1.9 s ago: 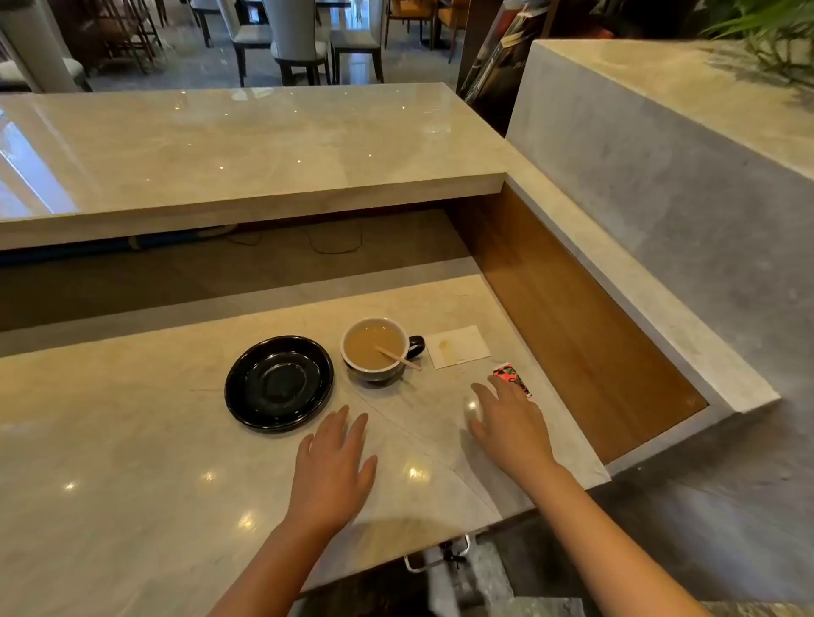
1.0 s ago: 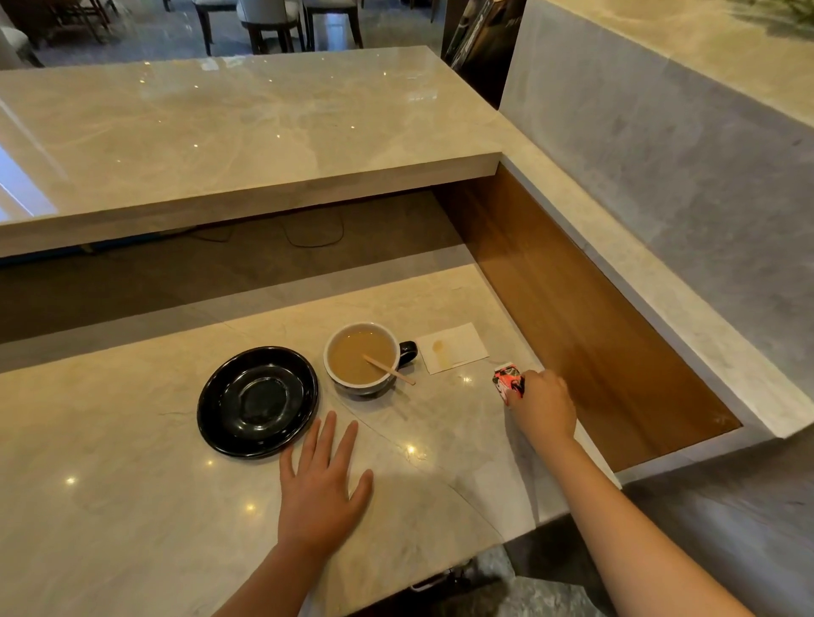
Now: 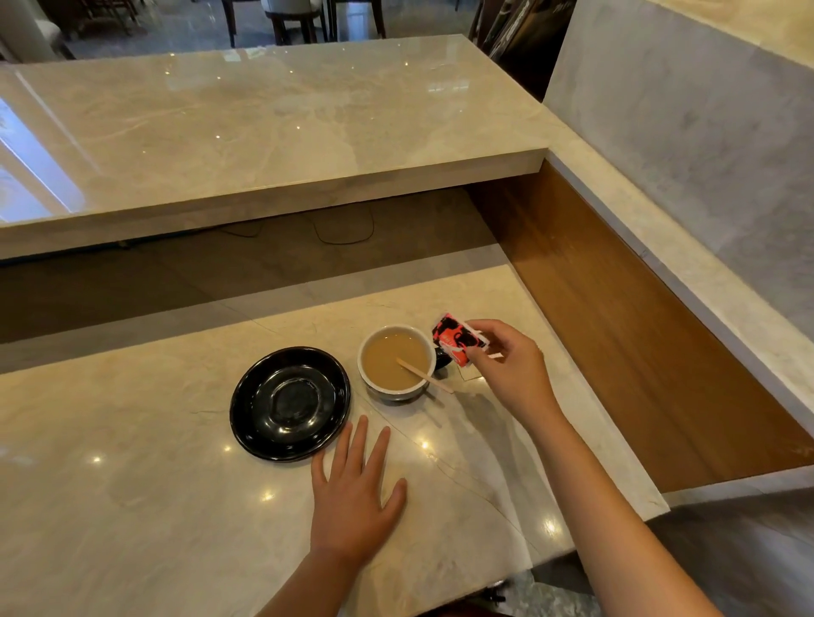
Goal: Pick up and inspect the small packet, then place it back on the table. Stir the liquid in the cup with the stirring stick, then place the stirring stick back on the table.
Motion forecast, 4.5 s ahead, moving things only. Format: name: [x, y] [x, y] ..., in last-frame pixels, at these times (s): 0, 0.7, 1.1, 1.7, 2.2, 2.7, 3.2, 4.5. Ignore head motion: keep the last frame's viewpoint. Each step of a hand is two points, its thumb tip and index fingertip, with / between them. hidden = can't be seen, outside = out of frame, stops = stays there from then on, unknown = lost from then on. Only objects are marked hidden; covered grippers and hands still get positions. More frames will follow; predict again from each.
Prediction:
small red and black packet: [458, 340] [432, 336] [467, 327] [546, 385] [548, 397] stops
wooden stirring stick: [422, 375] [422, 375] [422, 375] [422, 375] [422, 375] [422, 375] [417, 375] [421, 342]
right hand: [467, 349]/[458, 326] [450, 341]/[439, 326] [473, 342]/[475, 332] [563, 392]/[561, 382] [559, 404]/[564, 388] [531, 415]/[534, 388] [437, 396]/[430, 379] [440, 337]/[428, 337]

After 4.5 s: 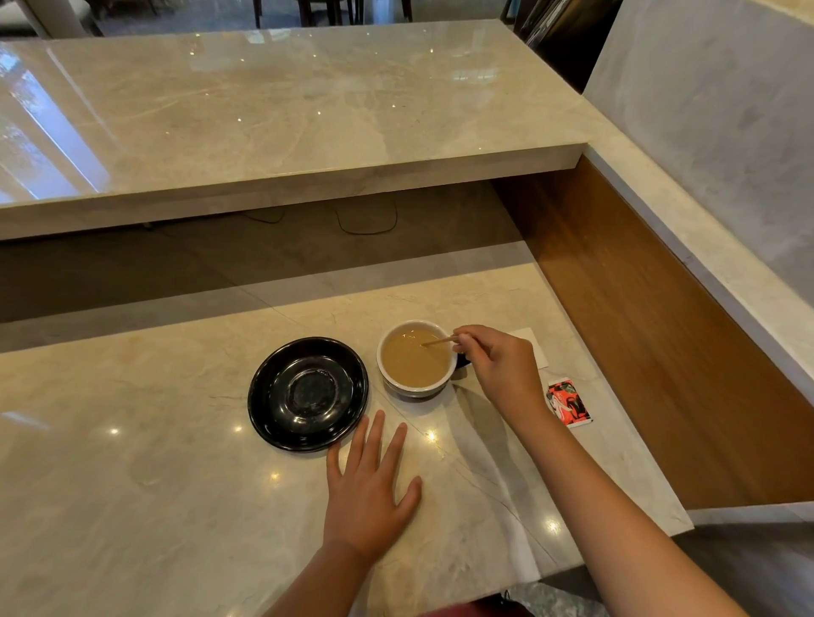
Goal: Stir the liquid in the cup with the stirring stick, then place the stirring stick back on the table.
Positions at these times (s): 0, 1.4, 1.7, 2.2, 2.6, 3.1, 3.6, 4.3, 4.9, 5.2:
wooden stirring stick: [443, 340] [440, 369] [428, 352] [460, 355] [428, 359] [461, 353] [463, 370] [521, 351] [514, 370] [511, 385]
right hand: [464, 336]/[451, 335] [458, 352]/[448, 357] [454, 336]/[441, 333] [482, 344]/[470, 347] [456, 347]/[444, 346] [486, 344]/[473, 345] [487, 359]/[472, 358] [576, 350]/[558, 344] [540, 408]/[527, 382] [536, 440]/[523, 409]

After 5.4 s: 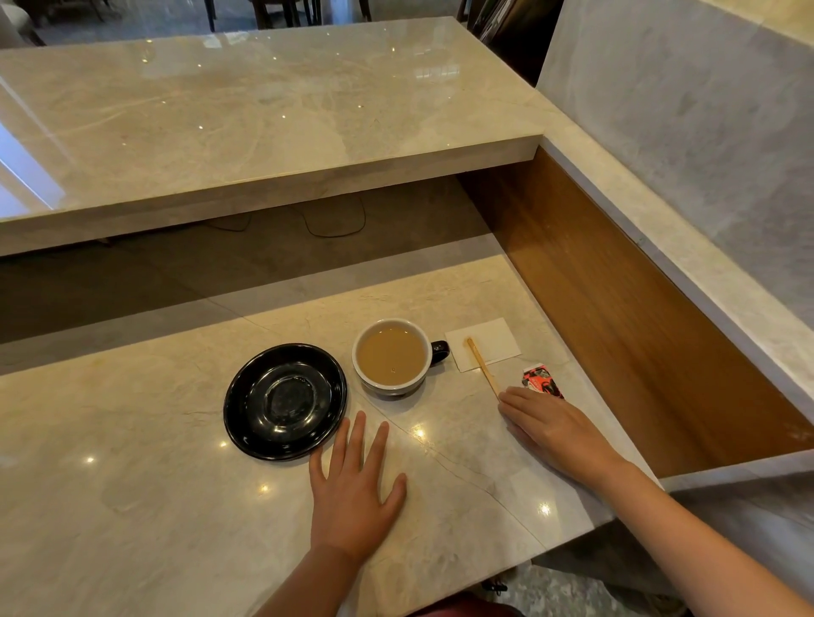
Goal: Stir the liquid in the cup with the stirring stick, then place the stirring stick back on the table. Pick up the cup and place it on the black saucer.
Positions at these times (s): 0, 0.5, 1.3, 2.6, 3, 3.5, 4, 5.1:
black coffee cup with white rim: [392, 357] [392, 357] [385, 358] [269, 384] [262, 389] [275, 390] [276, 390] [282, 385]
right hand: [511, 429]/[499, 402] [479, 399]/[477, 371] [388, 400]/[352, 325] [271, 421]/[226, 357] [260, 429]/[219, 364] [272, 426]/[229, 359] [271, 431]/[232, 360] [415, 407]/[420, 390]

